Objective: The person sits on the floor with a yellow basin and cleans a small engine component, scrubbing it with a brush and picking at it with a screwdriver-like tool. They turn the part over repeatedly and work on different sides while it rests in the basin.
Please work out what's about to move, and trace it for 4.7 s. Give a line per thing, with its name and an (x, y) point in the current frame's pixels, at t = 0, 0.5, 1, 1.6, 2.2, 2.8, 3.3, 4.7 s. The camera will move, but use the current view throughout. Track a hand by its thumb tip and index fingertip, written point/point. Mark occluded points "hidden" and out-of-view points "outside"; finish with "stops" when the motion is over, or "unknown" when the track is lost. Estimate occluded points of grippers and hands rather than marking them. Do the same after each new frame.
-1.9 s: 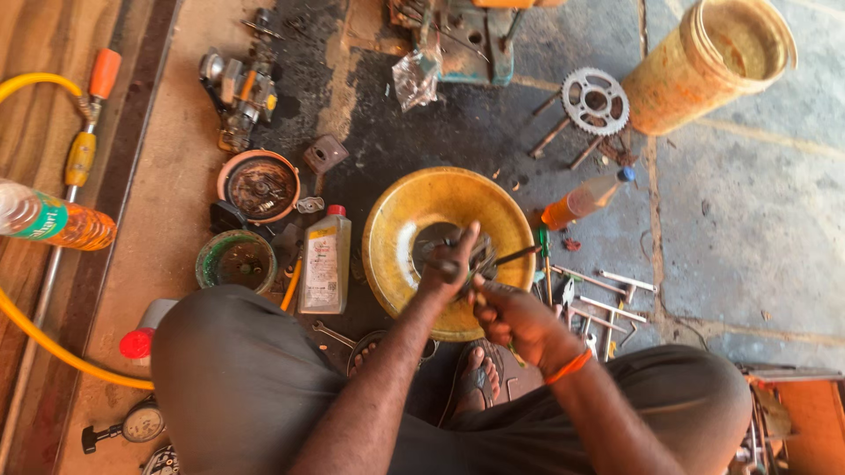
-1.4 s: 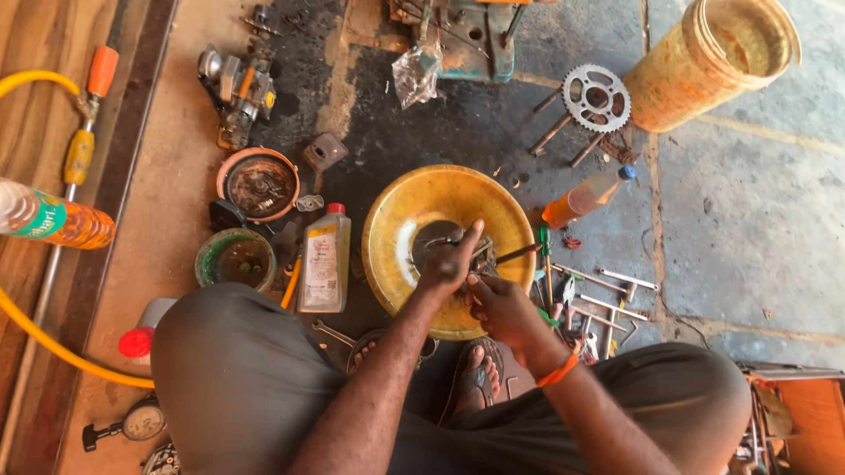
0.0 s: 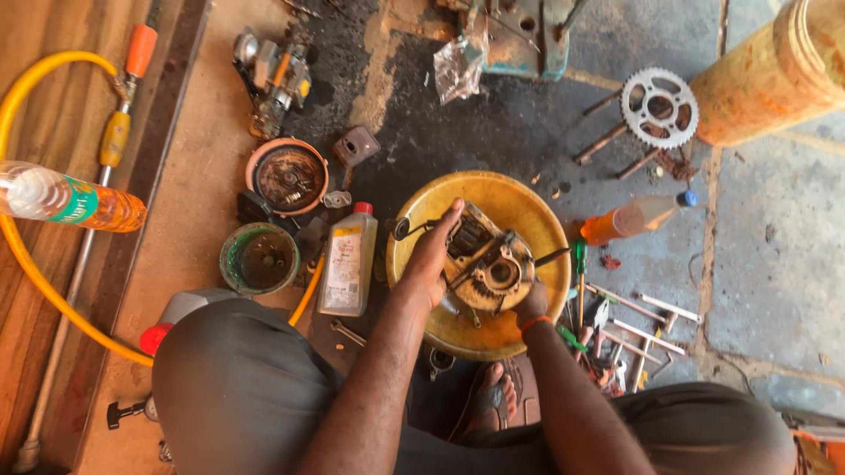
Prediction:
small metal engine crankcase: (486, 261) (483, 273) (486, 283) (486, 285) (492, 289) (497, 291) (504, 295) (482, 270)
dark-handled paintbrush: (544, 260) (574, 239) (525, 280) (520, 276) (526, 246) (543, 263) (571, 251) (534, 266)
left hand: (455, 206)/(465, 212) (472, 206)/(473, 220) (496, 219)/(500, 230) (498, 225)/(495, 217) (505, 228)/(499, 246) (512, 234)/(505, 229) (505, 236)/(500, 244) (474, 213)/(474, 224)
right hand: (495, 261)/(498, 258) (556, 239)/(558, 222) (504, 273)/(496, 259) (502, 271)/(500, 262) (517, 263)/(512, 242) (512, 254)/(515, 247) (526, 238)/(529, 233) (505, 259)/(509, 241)

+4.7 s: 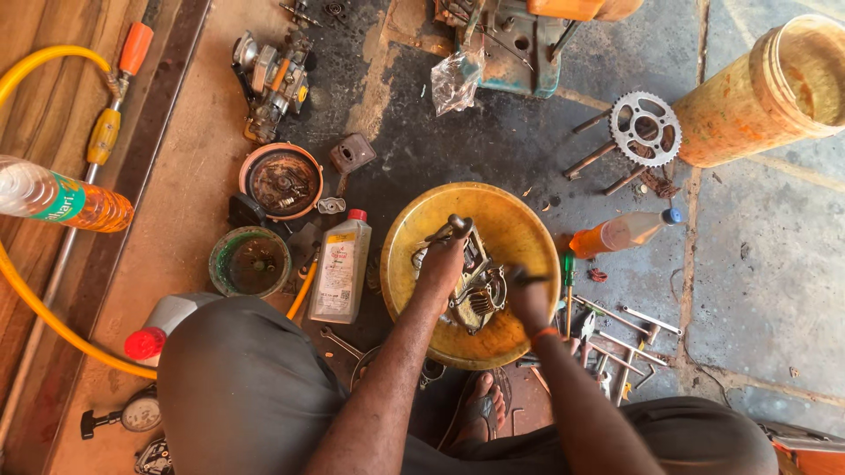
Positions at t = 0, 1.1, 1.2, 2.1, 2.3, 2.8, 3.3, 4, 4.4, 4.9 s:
small metal engine crankcase: (473, 280) (496, 266) (493, 274) (503, 278) (499, 270) (500, 267) (500, 263) (440, 234) (459, 227) (463, 247)
dark-handled paintbrush: (523, 277) (521, 327) (519, 309) (533, 313) (524, 334) (511, 317) (513, 336) (527, 291) (503, 271) (503, 271)
green toothbrush: hidden (453, 329) (453, 329) (453, 329) (453, 329) (453, 329) (453, 329) (453, 329) (453, 288) (471, 309)
left hand: (467, 223)/(466, 234) (486, 213)/(483, 230) (487, 211)/(492, 234) (490, 216)/(491, 226) (489, 215)/(489, 228) (482, 211)/(499, 232) (476, 209)/(505, 225) (436, 197)/(432, 205) (416, 187)/(436, 191) (426, 191)/(448, 199)
right hand: (495, 270)/(499, 252) (491, 296)/(487, 270) (495, 295)/(488, 275) (508, 292)/(499, 271) (504, 291)/(495, 273) (501, 283)/(497, 266) (501, 294)/(494, 269) (506, 270)/(500, 273) (443, 307)/(455, 290) (440, 309)/(458, 290)

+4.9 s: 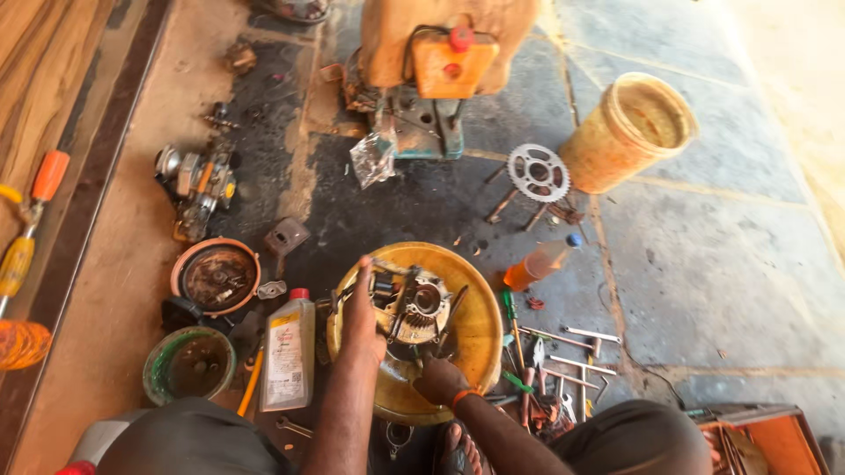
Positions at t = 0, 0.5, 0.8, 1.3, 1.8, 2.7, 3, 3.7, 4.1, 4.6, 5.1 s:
small metal engine crankcase: (409, 303) (429, 318) (443, 339) (450, 347) (457, 354) (445, 348) (439, 341) stops
green toothbrush: (420, 362) (486, 300) (456, 372) (467, 383) (474, 366) (470, 369) (470, 369) (469, 370) (469, 371) (469, 380) (469, 363)
left hand: (363, 258)/(387, 262) (415, 261)/(427, 264) (444, 278)/(454, 287) (465, 291)/(451, 294) (465, 296)/(455, 299) (463, 298)/(450, 304) (444, 286)/(451, 286) (437, 306)/(444, 299) (456, 300)/(451, 307) (457, 298)/(440, 302) (445, 287)/(439, 296)
right hand: (402, 370)/(416, 347) (503, 302)/(496, 295) (489, 333)/(498, 321) (481, 345)/(494, 341) (476, 339)/(493, 331) (467, 352)/(483, 364) (468, 340)/(471, 321) (448, 344)/(447, 337) (456, 354)/(471, 372) (458, 354)/(474, 365) (461, 350)/(475, 348)

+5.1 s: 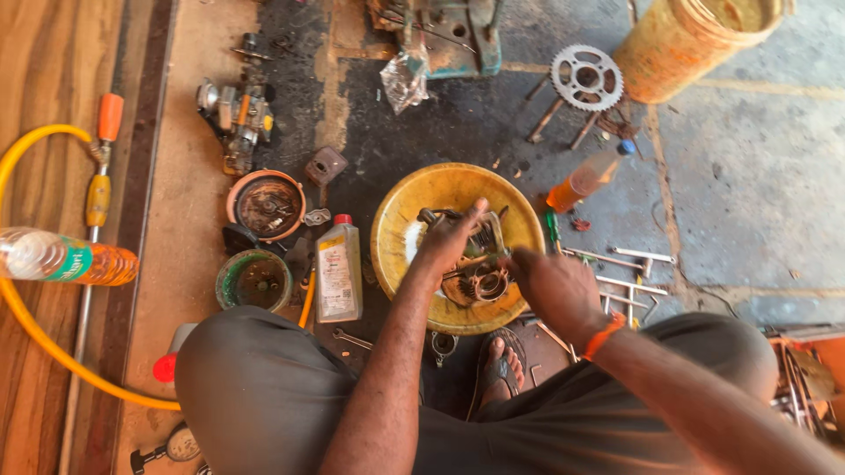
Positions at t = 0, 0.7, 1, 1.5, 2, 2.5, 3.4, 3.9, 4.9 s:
small metal engine crankcase: (475, 264) (456, 245) (451, 253) (461, 257) (477, 272) (487, 278) (484, 280) (471, 264) (478, 266)
green toothbrush: (507, 257) (516, 220) (472, 279) (498, 236) (510, 250) (526, 241) (527, 245) (536, 217) (505, 254)
left hand: (484, 208)/(479, 220) (435, 185)/(453, 214) (435, 200)/(438, 225) (452, 201)/(453, 219) (485, 219)/(486, 220) (497, 220)/(485, 238) (497, 224)/(486, 234) (468, 206)/(467, 224) (482, 201)/(472, 233)
right hand: (502, 268)/(516, 267) (515, 231)/(513, 227) (458, 279)/(462, 275) (499, 240)/(496, 245) (515, 253)/(516, 247) (535, 251)/(530, 238) (535, 259)/(535, 246) (524, 221)/(517, 235) (509, 257)/(519, 257)

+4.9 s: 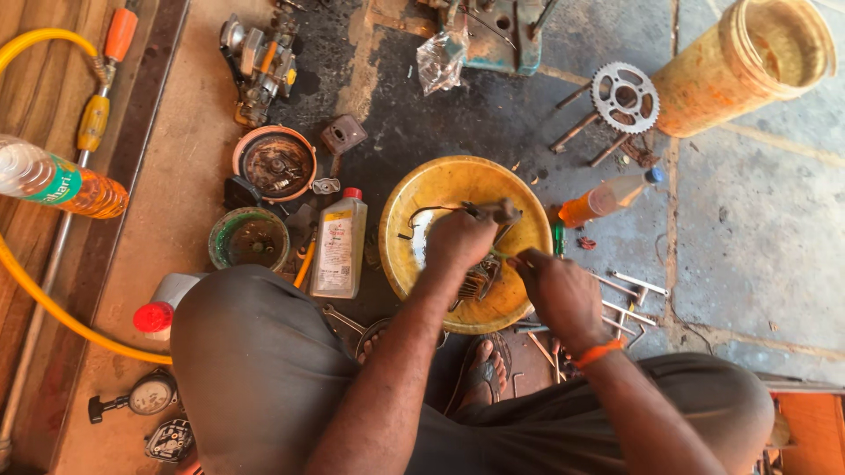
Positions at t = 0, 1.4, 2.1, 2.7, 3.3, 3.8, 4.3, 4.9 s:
small metal engine crankcase: (478, 267) (479, 266) (471, 274) (478, 282) (482, 279) (508, 236) (491, 219) (472, 209)
green toothbrush: (510, 260) (553, 256) (517, 272) (523, 275) (543, 257) hidden hidden (472, 267)
left hand: (496, 202)/(477, 232) (497, 223)/(484, 239) (500, 221)/(485, 245) (506, 227)/(485, 249) (507, 233)/(489, 250) (488, 188)/(509, 198) (460, 174)/(501, 190) (489, 195)/(486, 190)
right hand: (513, 263)/(522, 265) (557, 268)/(567, 272) (527, 281)/(533, 275) (524, 282)/(530, 287) (548, 269)/(554, 273) (549, 240)/(524, 244) (522, 219)/(501, 213) (476, 264)/(476, 251)

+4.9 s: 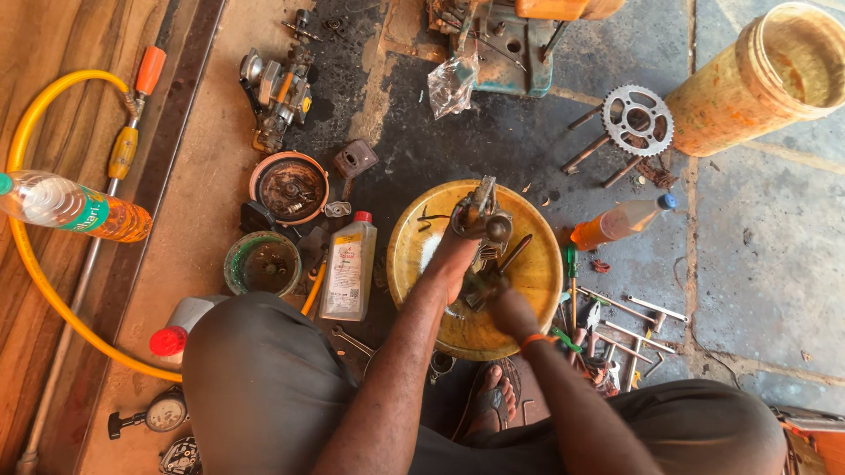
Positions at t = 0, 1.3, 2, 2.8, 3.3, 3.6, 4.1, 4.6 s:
small metal engine crankcase: (481, 231) (497, 236) (497, 242) (493, 244) (495, 250) (487, 251) (498, 256) (493, 250)
green toothbrush: (483, 288) (504, 274) (532, 275) (535, 267) (535, 271) (516, 283) (544, 256) (519, 258)
left hand: (497, 218)/(496, 212) (494, 214)/(502, 215) (503, 217)/(512, 222) (493, 218)/(501, 221) (496, 232)/(498, 229) (494, 236)/(496, 231) (490, 226)/(498, 234) (497, 228)/(504, 245)
right hand: (487, 284)/(487, 271) (510, 285)/(501, 307) (537, 280)/(544, 287) (531, 277)/(539, 282) (537, 285)/(538, 285) (538, 288)/(535, 284) (544, 270)/(537, 265) (508, 274)/(511, 267)

